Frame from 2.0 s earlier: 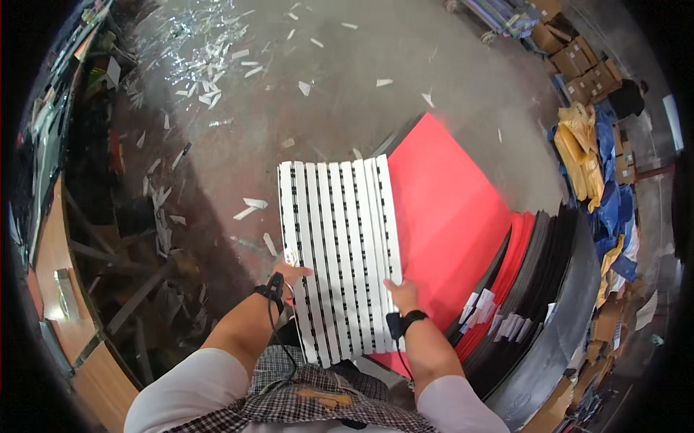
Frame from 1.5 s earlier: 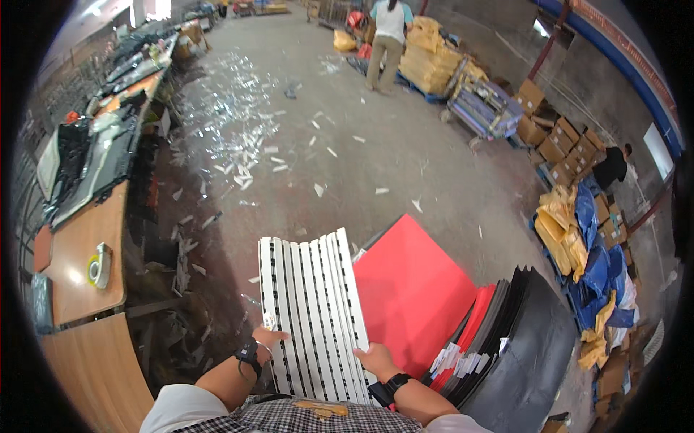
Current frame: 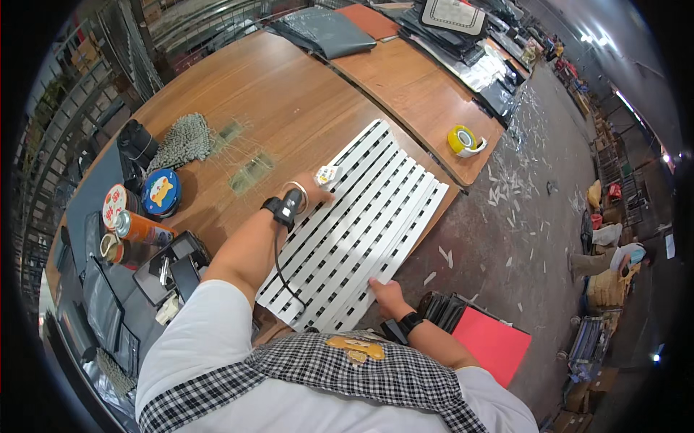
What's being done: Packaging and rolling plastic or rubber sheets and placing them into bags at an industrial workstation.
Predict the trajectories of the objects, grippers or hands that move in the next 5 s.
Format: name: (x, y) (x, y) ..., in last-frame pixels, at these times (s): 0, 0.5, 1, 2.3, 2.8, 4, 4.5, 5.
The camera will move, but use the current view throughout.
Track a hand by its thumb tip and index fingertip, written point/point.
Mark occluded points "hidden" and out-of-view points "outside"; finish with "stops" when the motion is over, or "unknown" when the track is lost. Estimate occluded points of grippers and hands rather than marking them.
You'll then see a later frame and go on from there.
white slatted mat (first): (356, 229) (353, 234) (324, 210) (308, 198) (333, 215) (322, 191) stops
white paper shipping labels: (327, 175) (290, 155) (223, 297) (309, 305) (320, 320) (274, 339) (303, 324) (333, 318)
left hand: (332, 198)/(318, 187) (283, 158)/(285, 160) (220, 298)/(219, 287) (305, 306)/(303, 303) (311, 321)/(313, 319) (272, 343)/(268, 335) (305, 330)/(297, 318) (318, 329)/(320, 320)
right hand: (370, 279)/(369, 279) (376, 281)/(372, 281) (340, 237)/(336, 232) (394, 210)/(388, 207) (420, 251)/(411, 250) (391, 219)/(387, 220) (401, 275)/(401, 277) (355, 323)/(347, 321)

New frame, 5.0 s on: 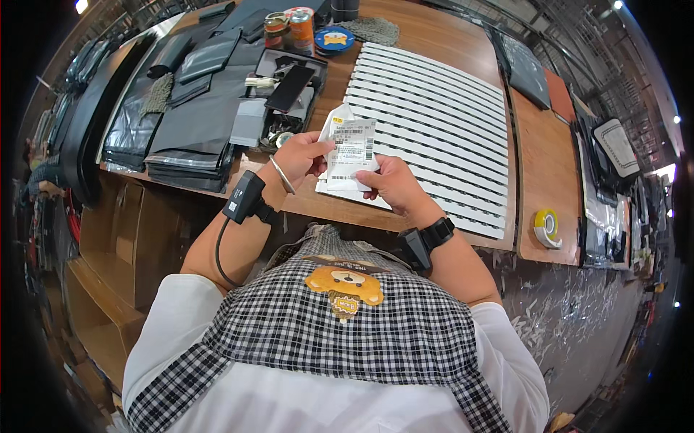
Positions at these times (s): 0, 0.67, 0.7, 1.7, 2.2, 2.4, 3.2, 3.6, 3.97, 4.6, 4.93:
white paper shipping labels: (349, 152) (325, 127) (323, 127) (290, 155) (330, 149) (304, 167) (318, 186) (303, 179) (310, 181) (297, 180) (292, 170)
left hand: (333, 142)/(340, 145) (312, 150)/(323, 136) (311, 152)/(323, 136) (283, 164)/(291, 164) (277, 174)/(282, 182) (285, 171)/(292, 178) (270, 192)/(267, 199) (246, 148)/(245, 151) (265, 167)/(276, 164) (276, 192)/(293, 180) (255, 123)/(258, 116)
right hand: (357, 173)/(353, 172) (318, 148)/(316, 139) (316, 146)/(314, 138) (294, 140)/(290, 144) (330, 158)/(327, 160) (309, 172)/(311, 176) (323, 184)/(324, 171) (312, 171)/(327, 151) (319, 176)/(329, 160) (314, 170)/(323, 153) (306, 167)/(323, 143)

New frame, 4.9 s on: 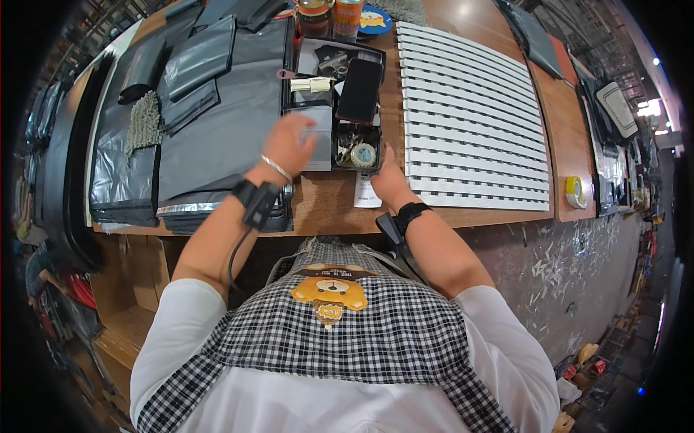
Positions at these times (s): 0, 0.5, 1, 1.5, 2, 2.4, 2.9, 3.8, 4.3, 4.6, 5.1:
white slatted mat (first): (475, 113) (475, 113) (482, 122) (511, 106) (545, 83) (488, 141) (502, 130) (497, 125) (494, 119) (486, 119) (480, 118)
small black tag with logo: hidden hidden (294, 90) (307, 103) (299, 146) (330, 160) (477, 118) stops
small black tag with white text: hidden hidden (273, 105) (279, 116) (274, 157) (299, 171) (444, 142) (444, 142) (444, 142) (449, 144) (313, 68)
left hand: (317, 139)/(317, 128) (305, 105)/(304, 103) (282, 105)/(280, 102) (298, 121)/(290, 120) (293, 172)/(287, 173) (326, 181)/(321, 180) (461, 110)/(459, 107) (442, 188)/(446, 174) (448, 175)/(441, 166) (457, 139)/(453, 129) (343, 77)/(320, 62)
right hand: (375, 176)/(387, 145) (459, 219)/(466, 205) (487, 207)/(490, 194) (537, 146)/(538, 149) unknown

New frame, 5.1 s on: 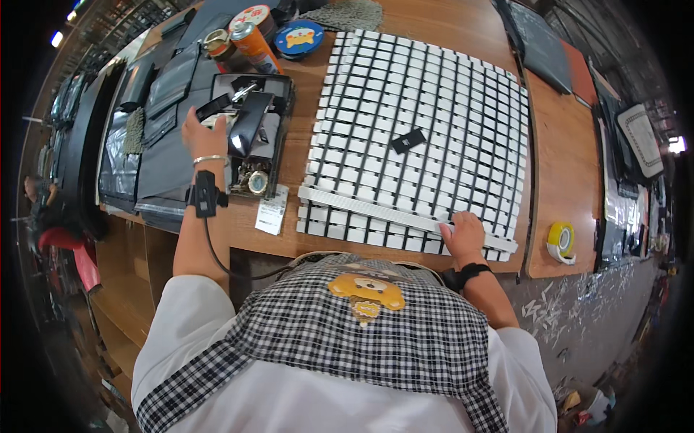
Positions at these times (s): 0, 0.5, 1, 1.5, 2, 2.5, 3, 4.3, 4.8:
white slatted mat (first): (418, 141) (426, 144) (427, 146) (428, 111) (434, 95) (393, 208) (393, 240) (402, 229) hidden
white slatted mat (second): (397, 207) (397, 207) (397, 207) (397, 207) (397, 207) (397, 207) (397, 207) (397, 207) (424, 134)
left hand: (231, 114)/(211, 104) (344, 224)/(358, 200) (355, 179)/(367, 153) (390, 118)/(390, 89) (379, 106)/(387, 82) (332, 227)/(342, 198) (342, 244)/(347, 219) (333, 234)/(352, 199) (347, 202)/(367, 162)
right hand: (442, 227)/(454, 222) (439, 234)/(454, 224) (443, 203)/(457, 180) (457, 142)/(470, 122) (465, 135)/(475, 112) (430, 244)/(439, 218) (433, 264)/(443, 237) (435, 253)/(443, 223) (447, 200)/(455, 176)

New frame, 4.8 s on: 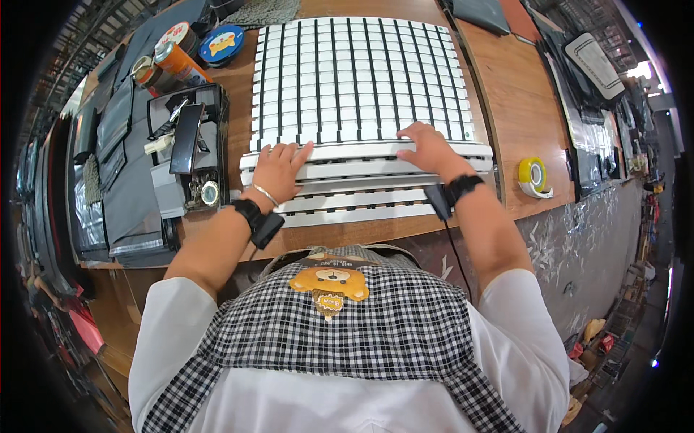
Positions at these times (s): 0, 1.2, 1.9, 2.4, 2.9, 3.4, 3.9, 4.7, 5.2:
white slatted mat (second): (360, 103) (368, 166) (371, 147) (366, 130) (358, 181) (355, 175) (349, 166) (385, 197) (449, 214)
left hand: (301, 190)/(310, 145) (293, 243)/(293, 209) (280, 188)/(287, 142) (271, 134)/(266, 121) (252, 178)/(257, 174) (251, 179)/(256, 176) (253, 164)/(257, 169) (248, 175)/(256, 177) (317, 220)/(325, 195)
right hand: (400, 162)/(403, 137) (416, 239)/(413, 204) (405, 183)/(408, 138) (415, 161)/(401, 116) (411, 197)/(389, 150) (404, 186)/(395, 145) (400, 172)/(396, 139) (426, 228)/(410, 205) (469, 300)/(460, 284)

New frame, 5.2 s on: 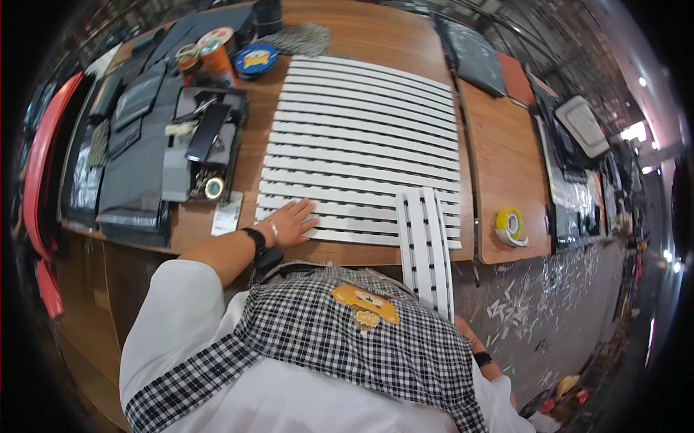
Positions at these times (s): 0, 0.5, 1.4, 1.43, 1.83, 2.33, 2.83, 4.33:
white slatted mat (second): (427, 258) (448, 290) (461, 303) (459, 302) (405, 208) (336, 184) (334, 183) (384, 205)
white slatted mat (third): (363, 149) (394, 139) (383, 162) (360, 152) (360, 152) (360, 152) (352, 134) (386, 149)
left hand: (307, 236)/(317, 215) (322, 176)/(321, 175) (339, 149)/(355, 129) (326, 190)/(344, 168) (294, 244)/(308, 222) (304, 240)/(314, 218) (305, 240)/(308, 233) (347, 188)/(348, 174)
right hand: (440, 328)/(432, 316) (432, 364)/(427, 348) (437, 373)/(436, 356) (440, 370)/(440, 354) (440, 266)/(439, 232) (384, 202)/(378, 176) (382, 201)/(377, 177) (414, 230)/(434, 195)

